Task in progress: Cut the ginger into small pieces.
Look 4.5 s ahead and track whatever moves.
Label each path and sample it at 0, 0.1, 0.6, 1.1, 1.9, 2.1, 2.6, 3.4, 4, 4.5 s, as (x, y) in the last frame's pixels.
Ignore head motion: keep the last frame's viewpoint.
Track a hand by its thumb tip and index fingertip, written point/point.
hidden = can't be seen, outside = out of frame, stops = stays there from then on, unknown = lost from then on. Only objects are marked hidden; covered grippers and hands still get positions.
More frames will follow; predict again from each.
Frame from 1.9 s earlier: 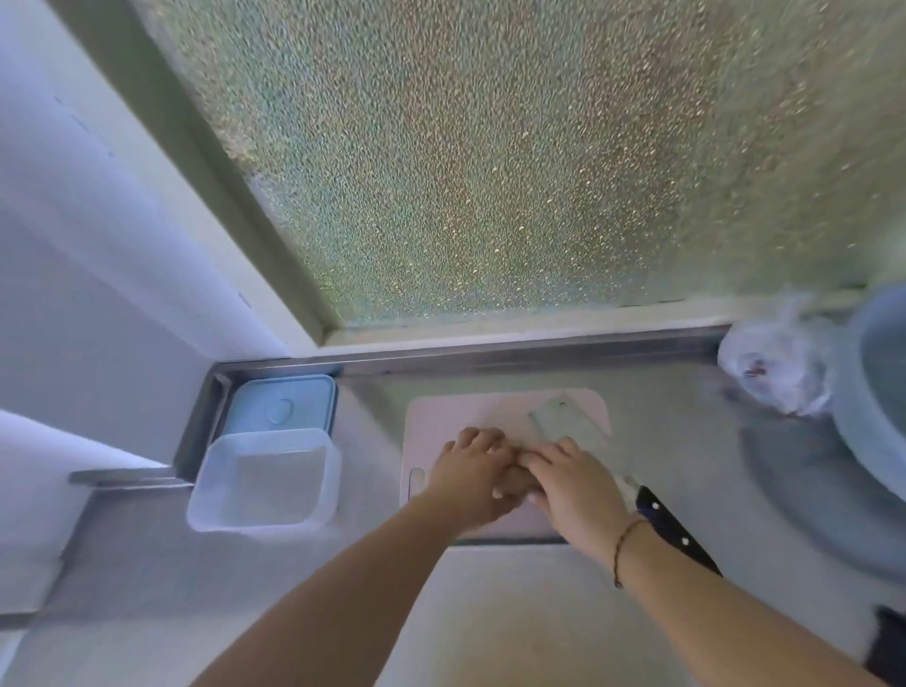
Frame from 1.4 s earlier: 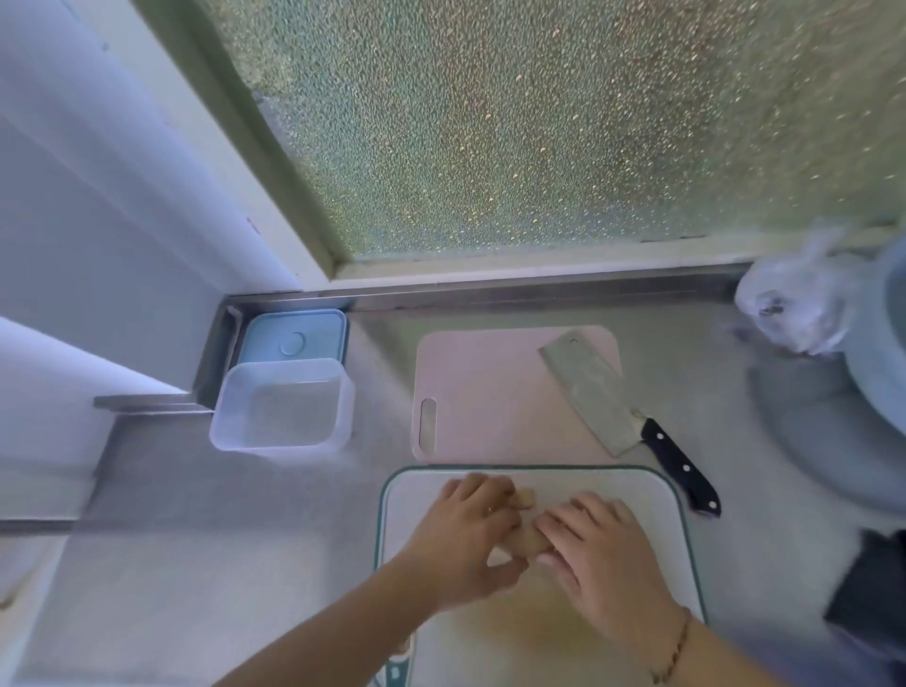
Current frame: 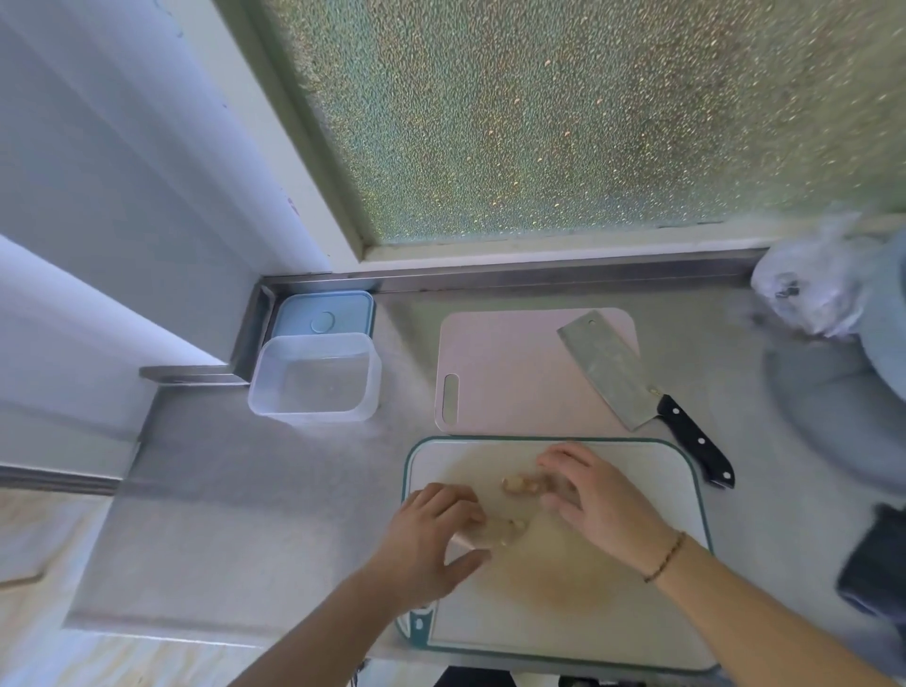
cleaver with black handle: (634, 391) (634, 391) (630, 389) (627, 531) (625, 540) (626, 541) (625, 526) (627, 529) (618, 527) (617, 522)
short ginger piece: (524, 484) (524, 483) (530, 479) (598, 523) stops
left hand: (489, 554)/(482, 522) (491, 528)/(490, 503) (524, 486)/(531, 451) (600, 526)/(588, 526) (591, 513)/(587, 525) stops
right hand: (543, 494)/(534, 462) (588, 469)/(588, 445) (677, 437)/(688, 439) (647, 594)/(648, 577) (667, 592)/(627, 554) (666, 593)/(628, 557) (653, 568)/(615, 552) (688, 593)/(631, 558) (646, 567)/(608, 544) (642, 559)/(606, 529)

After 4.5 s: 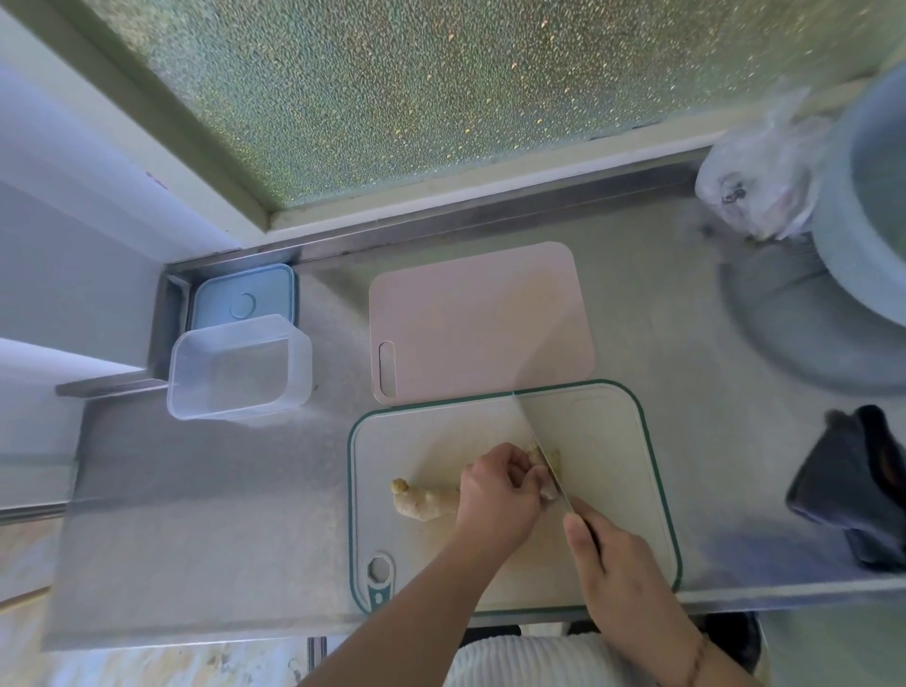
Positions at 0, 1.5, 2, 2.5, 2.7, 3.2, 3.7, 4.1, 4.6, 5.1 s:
cleaver with black handle: (555, 477) (668, 479) (625, 449) (594, 479) (557, 489) (533, 505) (505, 510) (446, 518) (446, 523) (444, 526)
large curved ginger root: (425, 501) (425, 501) (425, 501) (435, 503) (442, 504) (449, 494) (417, 500) (431, 511) stops
short ginger piece: (542, 476) (498, 457) stops
yellow ginger trimming: (553, 462) hidden (490, 343) stops
left hand: (535, 470)/(533, 476) (567, 472)/(593, 455) (472, 337)/(481, 329) (432, 540)/(430, 496) (425, 522)/(429, 507) (419, 528)/(438, 500) (421, 498)/(410, 479) (433, 508)/(420, 474) stops
right hand: (573, 517)/(548, 484) (688, 511)/(700, 587) (647, 482)/(662, 549) (623, 528)/(633, 560) (576, 532)/(593, 575) (563, 542)/(580, 594) (532, 549)/(503, 564) (468, 559)/(455, 586) (469, 579)/(450, 556) (470, 576)/(447, 568)

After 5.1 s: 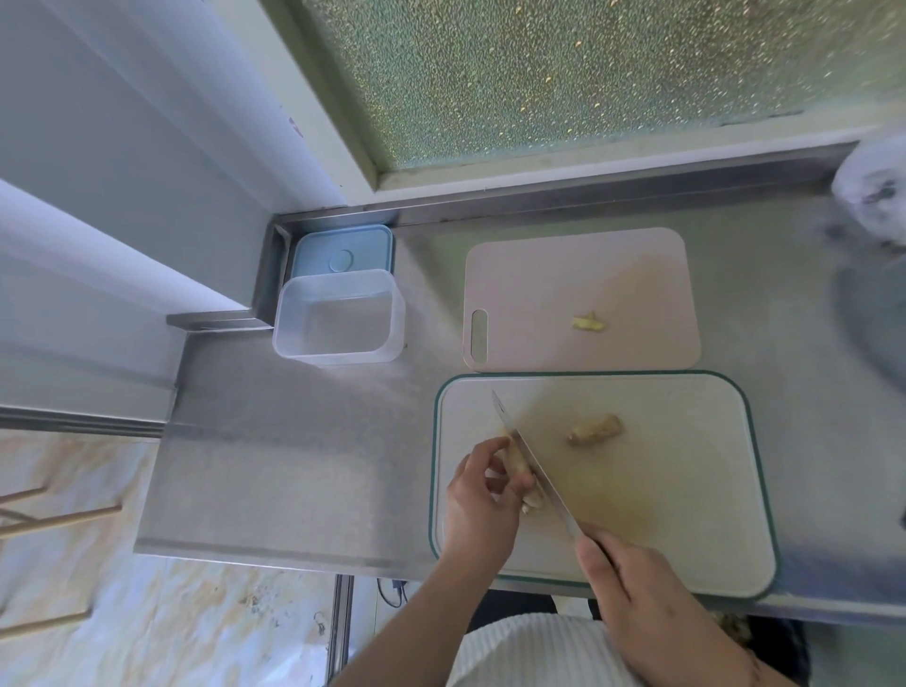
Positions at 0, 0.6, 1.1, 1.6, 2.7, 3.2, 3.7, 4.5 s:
cleaver with black handle: (548, 486) (538, 479) (537, 472) (528, 459) (554, 490) (537, 457) (625, 441) (655, 416)
large curved ginger root: (521, 475) (519, 473) (517, 471) (519, 468) (526, 474) (526, 468) (513, 442) hidden
left hand: (525, 473)/(512, 440) (520, 476)/(512, 448) (514, 475)/(510, 450) (515, 474)/(511, 450) (529, 478)/(511, 439) (535, 464)/(515, 450) (511, 477)/(518, 431) (559, 430)/(562, 427)
right hand: (577, 536)/(546, 527) (563, 523)/(530, 521) (561, 518)/(532, 526) (537, 489)/(525, 511) (578, 544)/(560, 560) (560, 500)/(562, 540) (647, 473)/(644, 521) (686, 471)/(648, 473)

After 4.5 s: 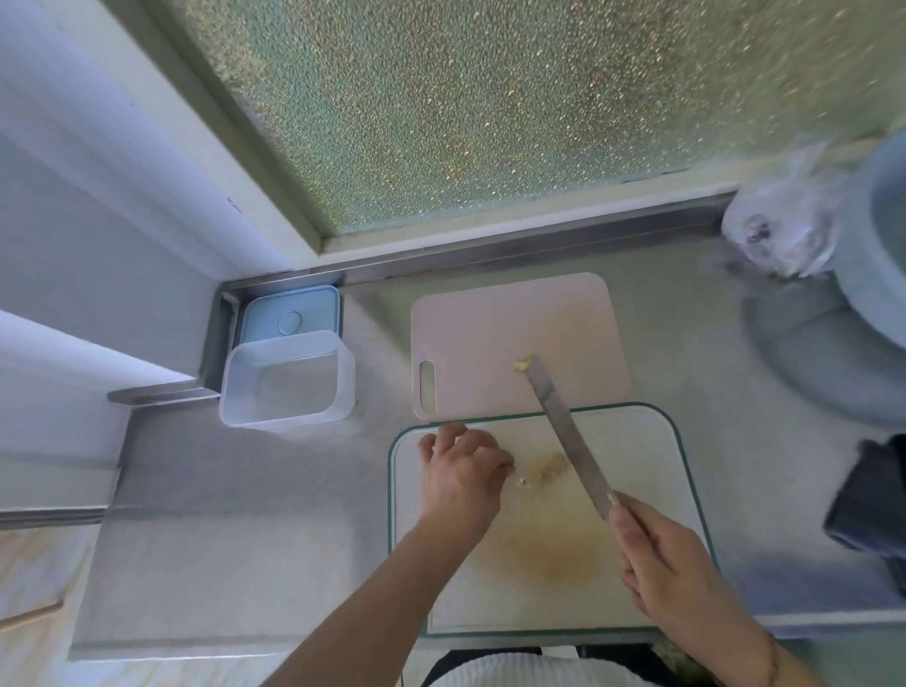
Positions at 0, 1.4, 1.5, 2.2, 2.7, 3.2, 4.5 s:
cleaver with black handle: (582, 456) (643, 418) (637, 442) (616, 485) (629, 485) (618, 475) (576, 514)
large curved ginger root: hidden (462, 494) (470, 483) (425, 466) stops
short ginger piece: (544, 470) (544, 470) (544, 470) (544, 470) (544, 470) (544, 470) (552, 505)
left hand: (509, 474)/(511, 470) (483, 424)/(469, 410) (489, 497)/(472, 461) (503, 463)/(513, 448) (503, 470)/(508, 464) (506, 413)/(513, 413) (555, 508)/(553, 510)
right hand: (612, 508)/(581, 513) (690, 462)/(661, 443) (670, 481)/(653, 476) (659, 543)/(627, 518) (668, 545)/(637, 521) (656, 533)/(628, 507) (614, 558)/(584, 550)

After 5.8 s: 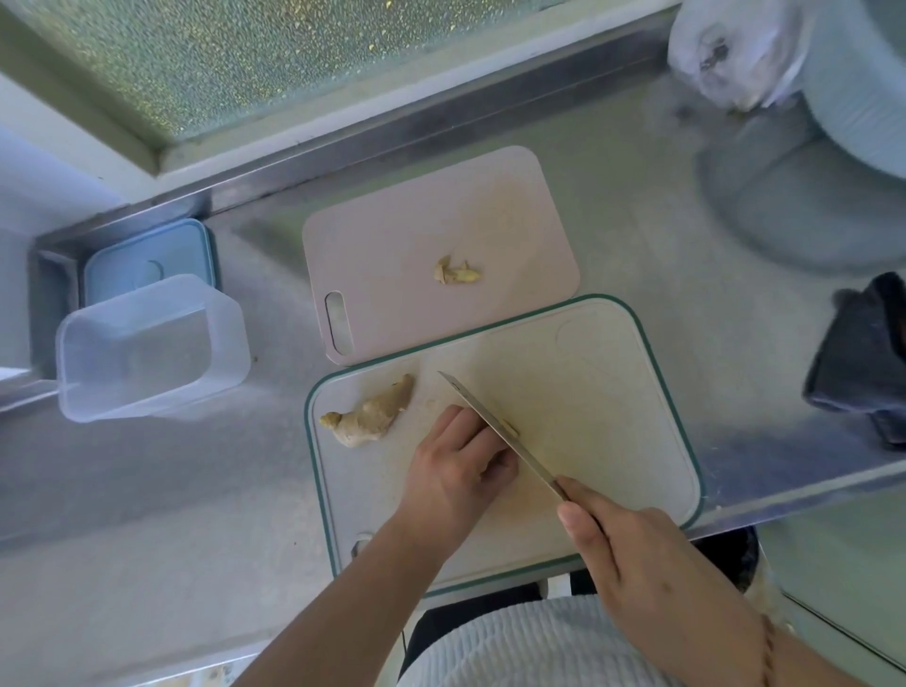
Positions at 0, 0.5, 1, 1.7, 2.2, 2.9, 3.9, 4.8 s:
cleaver with black handle: (517, 446) (508, 431) (496, 412) (503, 440) (504, 434) (480, 413) (474, 414) (497, 417)
left hand: (501, 441)/(508, 437) (497, 437)/(498, 444) (499, 433)/(494, 447) (496, 446)/(499, 445) (496, 445)/(496, 450) stops
right hand: (576, 510)/(536, 463) (562, 482)/(527, 467) (543, 459)/(530, 497) (553, 506)/(518, 476) (547, 487)/(516, 473) (528, 464)/(503, 464) (523, 472)/(498, 452) (547, 470)/(548, 502)

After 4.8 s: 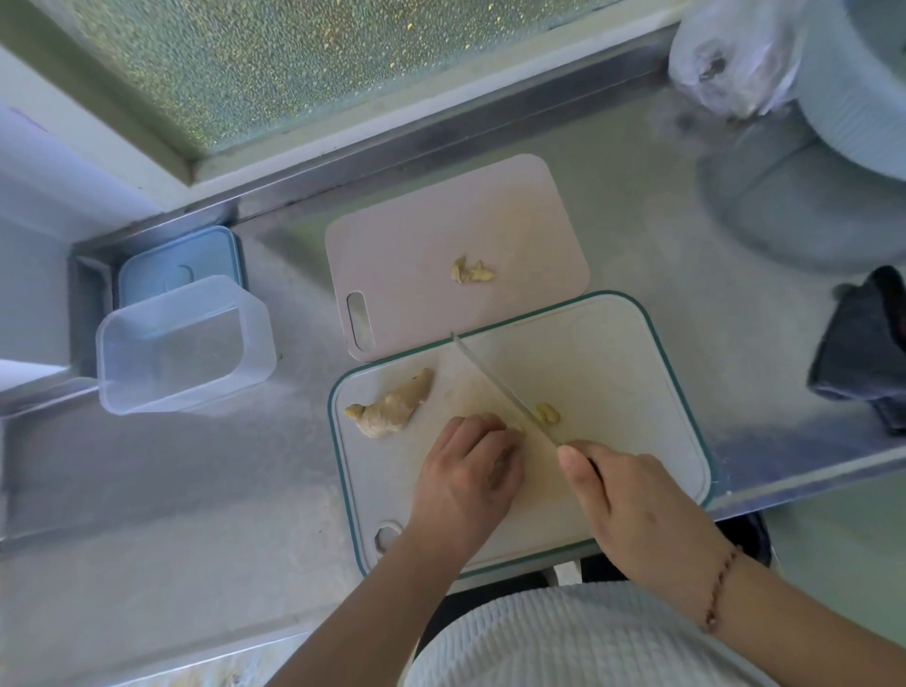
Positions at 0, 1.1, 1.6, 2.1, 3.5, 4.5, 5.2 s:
cleaver with black handle: (517, 402) (506, 413) (490, 409) (483, 410) (477, 402) (478, 410) (460, 392)
left hand: (512, 444)/(511, 439) (507, 444)/(506, 439) (507, 445)/(506, 438) (503, 443)/(505, 448) (503, 443)/(505, 439) (505, 447)/(502, 441) (491, 428)/(494, 451)
right hand: (566, 449)/(566, 483) (546, 453)/(543, 480) (533, 457)/(534, 482) (518, 456)/(530, 466) (512, 444)/(525, 461) (523, 466)/(541, 483) (497, 438)/(508, 437)

